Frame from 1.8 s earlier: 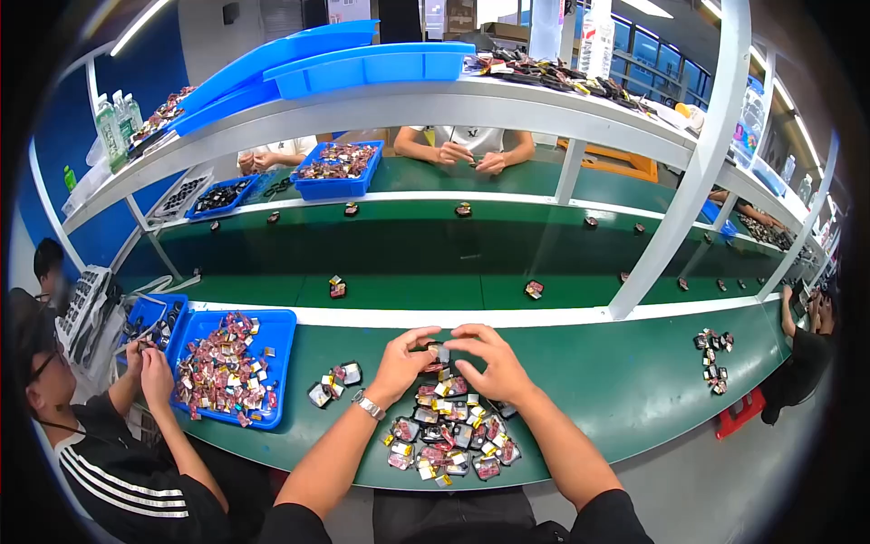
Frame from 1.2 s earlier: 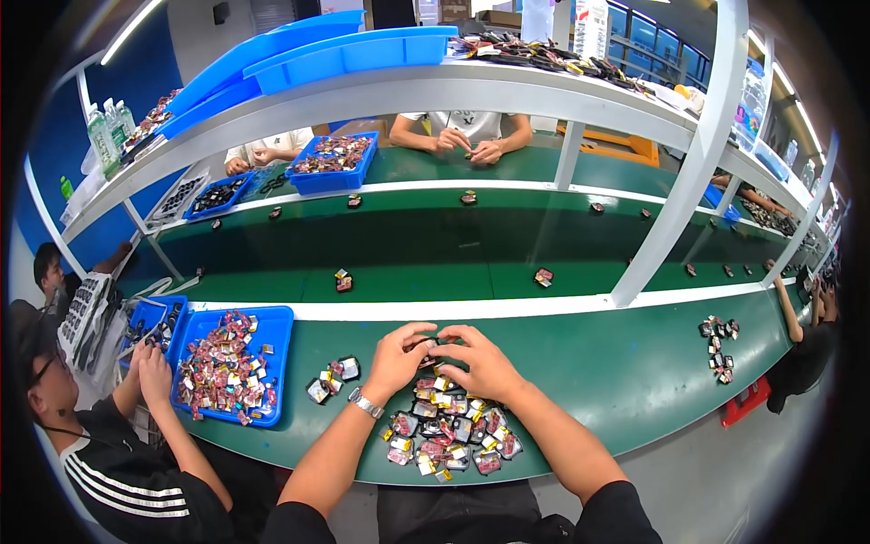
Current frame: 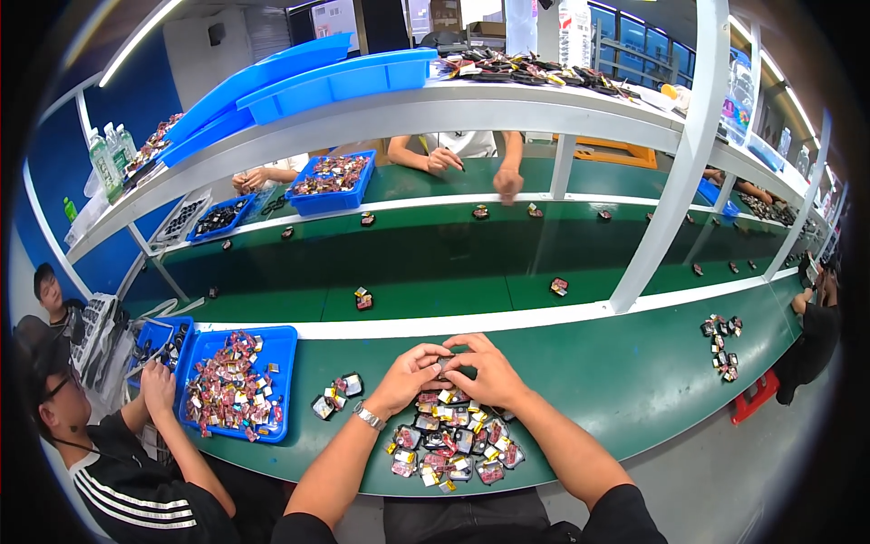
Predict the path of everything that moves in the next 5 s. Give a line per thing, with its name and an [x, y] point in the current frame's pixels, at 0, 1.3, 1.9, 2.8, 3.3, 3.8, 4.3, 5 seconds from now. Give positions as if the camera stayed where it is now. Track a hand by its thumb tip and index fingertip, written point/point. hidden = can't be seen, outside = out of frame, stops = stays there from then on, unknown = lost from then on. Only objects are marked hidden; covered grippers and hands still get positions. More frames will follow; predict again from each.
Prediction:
small black electronic module with battery: [443, 366] [440, 359] [442, 356] [439, 354] [438, 357] [441, 357] [494, 292] [531, 283]
small black electronic module with battery: [363, 299] [363, 299] [363, 299] [363, 299] [363, 299] [363, 299] [363, 299] [384, 358]
left hand: [440, 367]/[448, 354] [432, 360]/[438, 349] [431, 362]/[439, 349] [431, 356]/[438, 343] [434, 358]/[441, 346] [436, 358]/[443, 345] [417, 343]/[421, 333] [414, 339]/[426, 344]
right hand: [453, 375]/[452, 369] [443, 373]/[437, 363] [447, 373]/[441, 364] [447, 361]/[442, 353] [449, 365]/[443, 354] [447, 361]/[445, 355] [491, 294]/[495, 282] [452, 359]/[450, 315]

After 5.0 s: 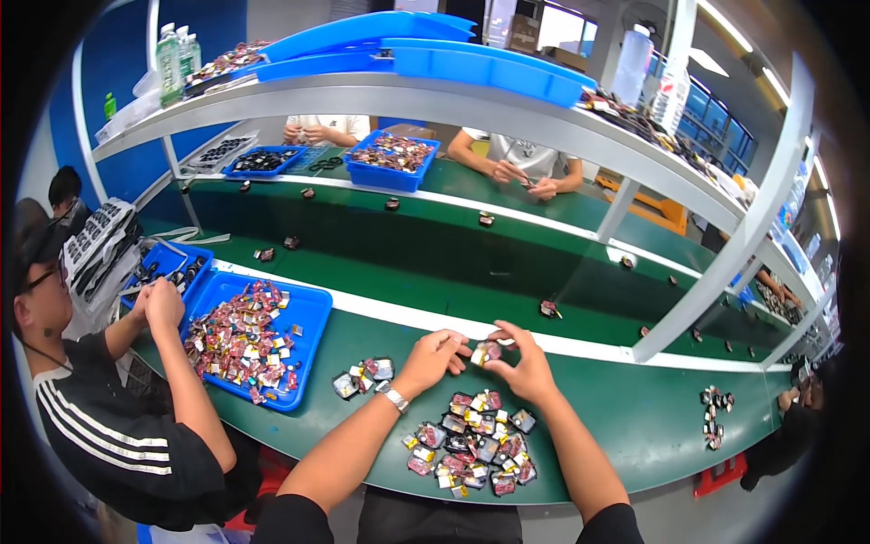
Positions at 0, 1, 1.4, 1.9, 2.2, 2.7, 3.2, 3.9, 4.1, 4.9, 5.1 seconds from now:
small black electronic module with battery: [485, 352] [540, 360] [540, 361] [546, 366] [550, 365] [543, 366] [546, 364] [543, 361] [538, 364] stops
left hand: [456, 337]/[465, 344] [473, 362]/[481, 350] [474, 364]/[481, 350] [472, 369]/[483, 355] [474, 363]/[482, 352] stops
right hand: [489, 365]/[499, 323] [490, 372]/[490, 363] [491, 376]/[491, 369] [487, 378]/[487, 375] [485, 374]/[485, 367] [480, 372]/[479, 361] [480, 370]/[477, 360] [479, 370]/[477, 356] [486, 365]/[487, 355] [482, 363]/[485, 357] [486, 360]/[490, 349]

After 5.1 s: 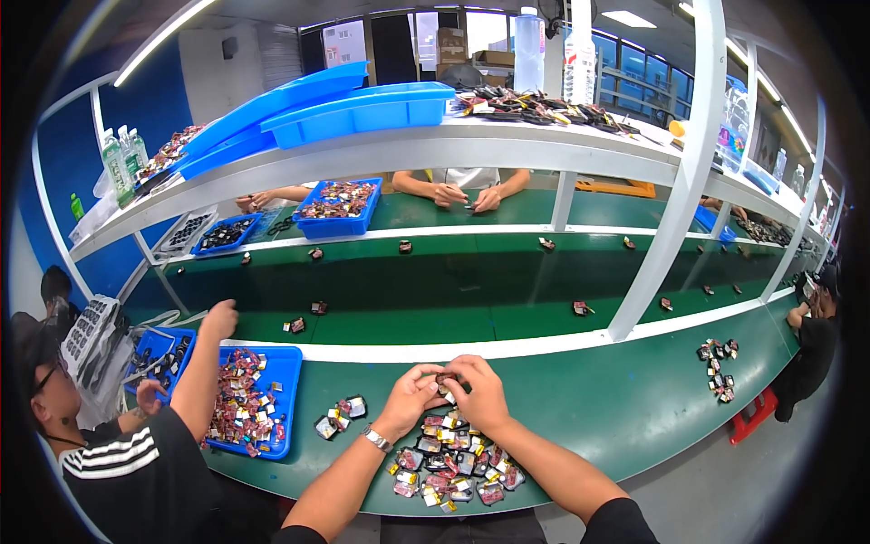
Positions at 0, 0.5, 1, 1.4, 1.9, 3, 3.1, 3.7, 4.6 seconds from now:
small black electronic module with battery: [446, 382] [482, 314] [617, 320] stops
small black electronic module with battery: hidden [504, 430] [494, 426] [486, 363] [457, 373] [448, 379] stops
left hand: [436, 383]/[442, 370] [425, 375]/[431, 371] [420, 375]/[425, 374] [427, 374]/[431, 372] [440, 366]/[447, 367] [445, 385]/[451, 368] [446, 385]/[452, 368] [446, 384]/[448, 378] [440, 379]/[448, 366]
right hand: [447, 381]/[448, 370] [495, 307]/[501, 300] [497, 427]/[505, 417] [481, 355]/[485, 351] [462, 369]/[459, 351] [457, 391]/[458, 383] [457, 391]/[458, 383] [457, 385]/[455, 379] [454, 385]/[451, 378]

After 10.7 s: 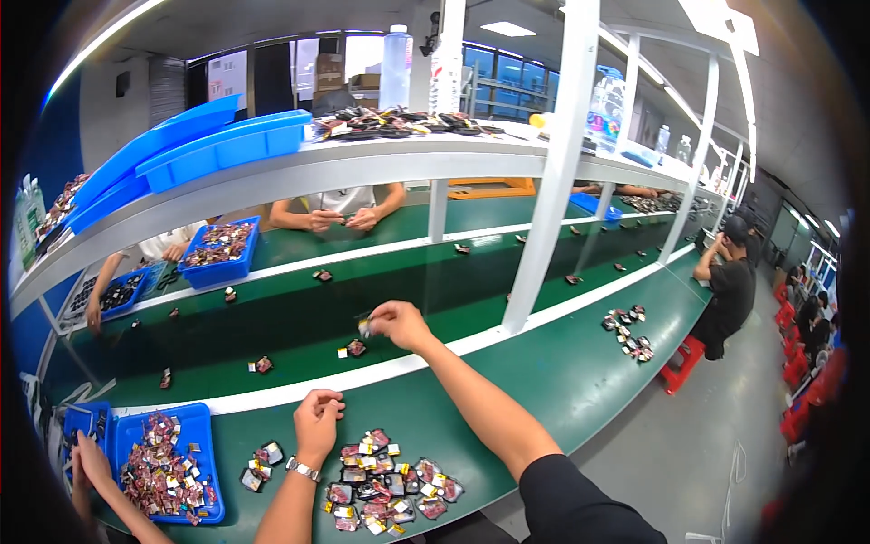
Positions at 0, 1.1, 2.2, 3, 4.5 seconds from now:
small black electronic module with battery: [367, 326] [347, 404] [359, 405] stops
left hand: [332, 402]/[334, 398] [350, 408]/[350, 391] [358, 417]/[360, 400] [351, 412]/[354, 398] [349, 411]/[350, 397]
right hand: [371, 329]/[371, 322] [368, 413]/[358, 392] [370, 420]/[366, 415] [363, 417]/[358, 409] [361, 417]/[354, 407]

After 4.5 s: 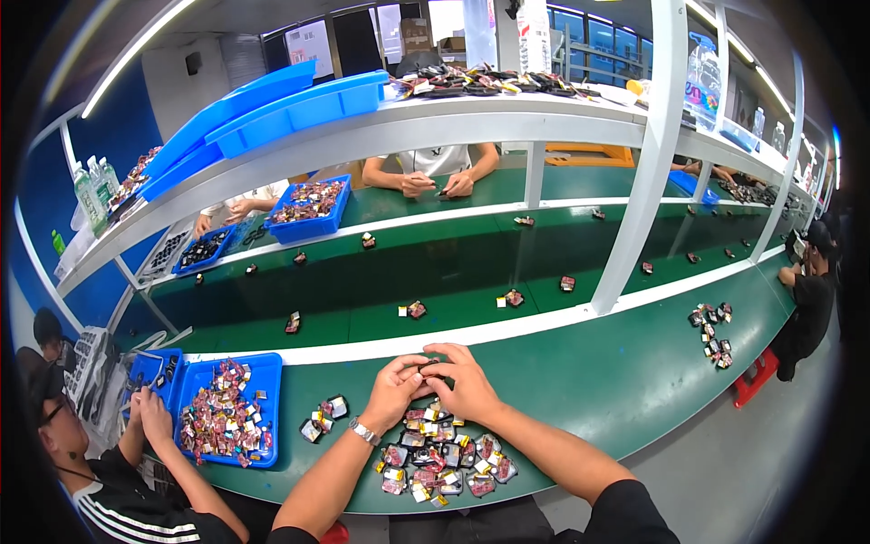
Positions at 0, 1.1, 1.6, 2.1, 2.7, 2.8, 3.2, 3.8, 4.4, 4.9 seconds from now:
small black electronic module with battery: [426, 370] [422, 370] [424, 369] [474, 306] stops
small black electronic module with battery: [513, 298] [513, 298] [513, 298] [513, 289] [495, 339] [469, 369] [459, 386] hidden hidden hidden
small black electronic module with battery: [415, 310] [415, 310] [415, 310] [415, 310] [415, 310] [415, 310] [448, 308] [374, 403] [386, 382] [402, 384]
right hand: [431, 383]/[426, 371] [434, 375]/[431, 367] [432, 372]/[429, 360] [511, 296]/[517, 283] [500, 345]/[503, 321] [478, 376]/[473, 349] [468, 314]/[482, 292] [446, 389]/[430, 359] [440, 381]/[437, 373] [436, 381]/[435, 376]

